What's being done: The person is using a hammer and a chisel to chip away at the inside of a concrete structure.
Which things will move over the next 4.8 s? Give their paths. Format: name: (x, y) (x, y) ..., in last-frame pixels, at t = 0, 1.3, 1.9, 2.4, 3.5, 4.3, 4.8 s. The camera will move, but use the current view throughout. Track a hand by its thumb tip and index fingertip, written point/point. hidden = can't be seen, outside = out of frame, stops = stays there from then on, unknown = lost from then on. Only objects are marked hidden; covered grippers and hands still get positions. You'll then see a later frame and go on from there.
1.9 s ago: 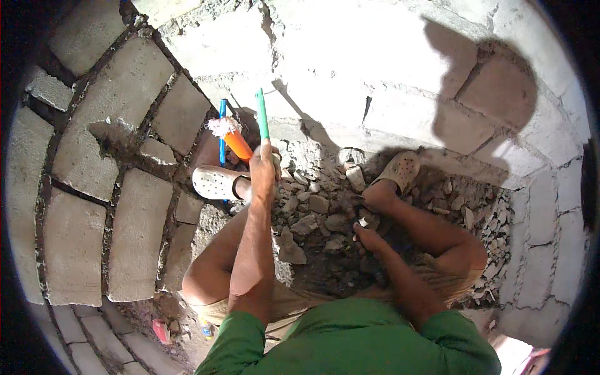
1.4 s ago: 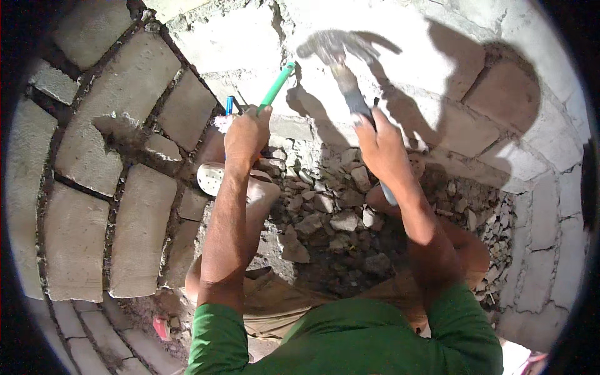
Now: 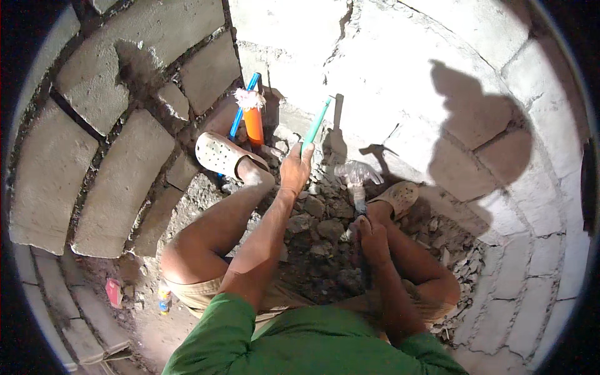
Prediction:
green-handled chisel: (310, 136) (311, 135) (314, 138) (312, 103) (311, 98) (298, 131) (302, 108)
claw hammer with dark grip: (360, 208) (349, 177) (347, 139) (393, 155) (389, 131) (361, 140) (357, 207)
left hand: (309, 146)/(303, 151) (310, 141)/(304, 141) (313, 143)/(311, 143) (310, 115)/(295, 131) (304, 107)/(293, 115) (302, 152)/(294, 149) (301, 118)/(291, 133)
right hand: (362, 219)/(360, 225) (344, 183)/(359, 166) (342, 148)/(362, 144) (393, 170)/(386, 177) (381, 139)/(386, 145) (361, 155)/(359, 166) (355, 218)/(351, 228)

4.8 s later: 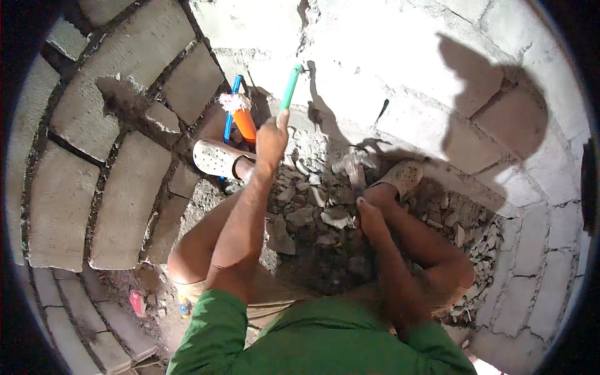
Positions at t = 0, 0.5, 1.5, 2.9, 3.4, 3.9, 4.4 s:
green-handled chisel: (286, 101) (286, 80) (315, 177) (310, 99) (303, 117) (277, 122) (299, 129)
claw hammer with dark grip: (359, 192) (355, 71) (359, 172) (338, 142) (345, 118) (370, 179) (381, 205)
left hand: (286, 112)/(280, 128) (284, 90)/(273, 100) (313, 179)/(320, 196) (308, 136)/(307, 136) (307, 128)/(301, 136) (283, 132)/(279, 143) (302, 140)/(299, 151)
right hand: (358, 203)/(356, 215) (356, 88)/(361, 93) (350, 184)/(357, 180) (341, 150)/(356, 143) (342, 128)/(360, 127) (370, 198)/(375, 199) (377, 223)/(379, 222)

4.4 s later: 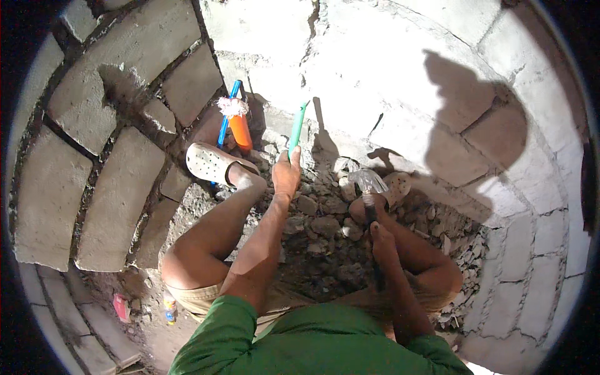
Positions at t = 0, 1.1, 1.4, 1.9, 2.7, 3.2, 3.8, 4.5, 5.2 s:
green-handled chisel: (294, 138) (296, 149) (300, 139) (298, 140) (275, 99) (282, 107) (285, 95) (289, 123) (294, 107)
claw hammer with dark grip: (371, 215) (340, 155) (354, 198) (352, 168) (360, 185) (353, 110) (340, 102) (364, 164) (337, 99)
left hand: (297, 149)/(293, 159) (300, 153)/(294, 155) (301, 150)/(293, 157) (302, 148)/(291, 156) (274, 110)/(264, 130) (282, 117)/(269, 124) (282, 106)/(271, 111) (290, 133)/(287, 145) (293, 118)/(282, 131)
right hand: (368, 232)/(370, 231) (341, 168)/(356, 166) (347, 189)/(359, 170) (348, 165)/(361, 157) (360, 200)/(365, 200) (353, 124)/(360, 125) (341, 108)/(352, 115) (368, 177)/(364, 189) (341, 110)/(351, 123)

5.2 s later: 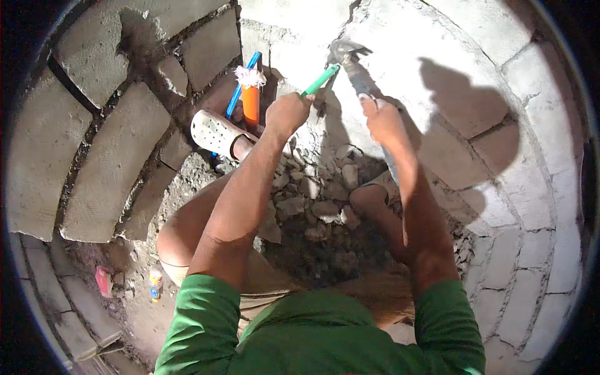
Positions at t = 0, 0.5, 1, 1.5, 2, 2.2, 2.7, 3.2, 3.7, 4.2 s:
green-handled chisel: (313, 87) (314, 86) (298, 111) (303, 100) (304, 98) (305, 94) (310, 134) (306, 97) (314, 86) (308, 106)
claw hammer with dark grip: (361, 86) (360, 93) (373, 148) (393, 86) (365, 72) (359, 95) (370, 163) (373, 166) (365, 87) (350, 111)
left hand: (312, 98)/(297, 109) (310, 95)/(297, 99) (300, 123)/(290, 133) (303, 110)/(290, 120) (304, 107)/(291, 116) (306, 104)/(292, 114) (301, 141)/(295, 145) (306, 108)/(298, 122) (314, 96)/(299, 104) (312, 117)/(304, 124)
right hand: (364, 97)/(370, 111) (360, 102)/(372, 110) (376, 158)/(371, 176) (391, 106)/(390, 114) (372, 94)/(375, 96) (358, 106)/(369, 105) (373, 171)/(369, 185) (378, 174)/(374, 180) (371, 96)/(378, 110) (354, 119)/(362, 129)

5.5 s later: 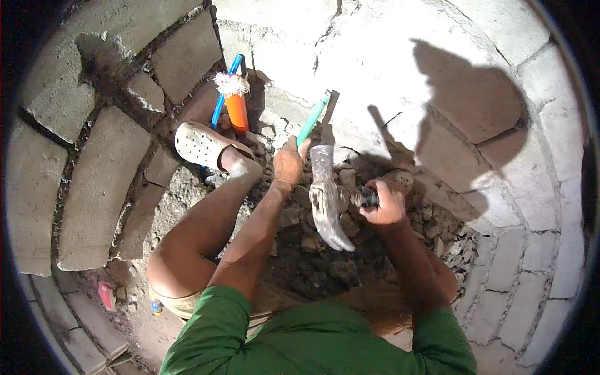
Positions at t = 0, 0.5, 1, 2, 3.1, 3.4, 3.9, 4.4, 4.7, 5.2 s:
green-handled chisel: (306, 130) (307, 131) (308, 129) (302, 114) (296, 129) (357, 123) (346, 149) (307, 167) (281, 154) (295, 104)
claw hammer with dark grip: (367, 198) (367, 194) (365, 170) (353, 137) (356, 200) (393, 203) (382, 185) (353, 211) (348, 214) (358, 188)
left hand: (307, 141)/(297, 146) (309, 141)/(297, 147) (308, 140)/(297, 146) (300, 127)/(284, 131) (301, 143)/(293, 142) (352, 139)/(343, 136) (350, 160)/(340, 155) (299, 180)/(297, 176) (284, 161)/(282, 170) (294, 114)/(287, 120)
right hand: (357, 196)/(368, 181) (354, 181)/(369, 163) (357, 157)/(369, 154) (353, 153)/(356, 156) (351, 218)/(354, 217) (383, 210)/(392, 204) (378, 198)/(388, 196) (352, 217)/(346, 233) (344, 220)/(340, 230) (362, 209)/(361, 202)

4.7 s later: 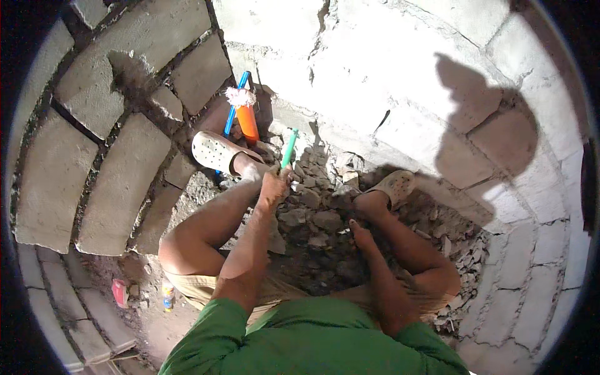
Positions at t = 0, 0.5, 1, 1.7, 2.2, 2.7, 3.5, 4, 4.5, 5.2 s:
green-handled chisel: (287, 158) (297, 113) (302, 110) (306, 119) (299, 115) (304, 121) (302, 137) (302, 104) (303, 102) (302, 115)
claw hammer with dark grip: (354, 216) (359, 188) (346, 88) (368, 112) (362, 100) (355, 105) (354, 110) (382, 137) (363, 116) (346, 129)
left hand: (289, 164)/(288, 173) (296, 121)/(291, 127) (303, 120)/(298, 128) (304, 130)/(306, 141) (298, 121)/(300, 138) (304, 129)/(303, 140) (302, 130)/(312, 145) (299, 114)/(290, 124) (300, 110)/(287, 120) (301, 120)/(295, 133)
right hand: (350, 222)/(347, 232) (363, 207)/(363, 201) (351, 112)/(366, 108) (370, 122)/(372, 139) (364, 115)/(369, 128) (354, 124)/(365, 131) (357, 127)/(370, 124) (384, 153)/(382, 166) (363, 129)/(369, 131) (348, 142)/(354, 152)

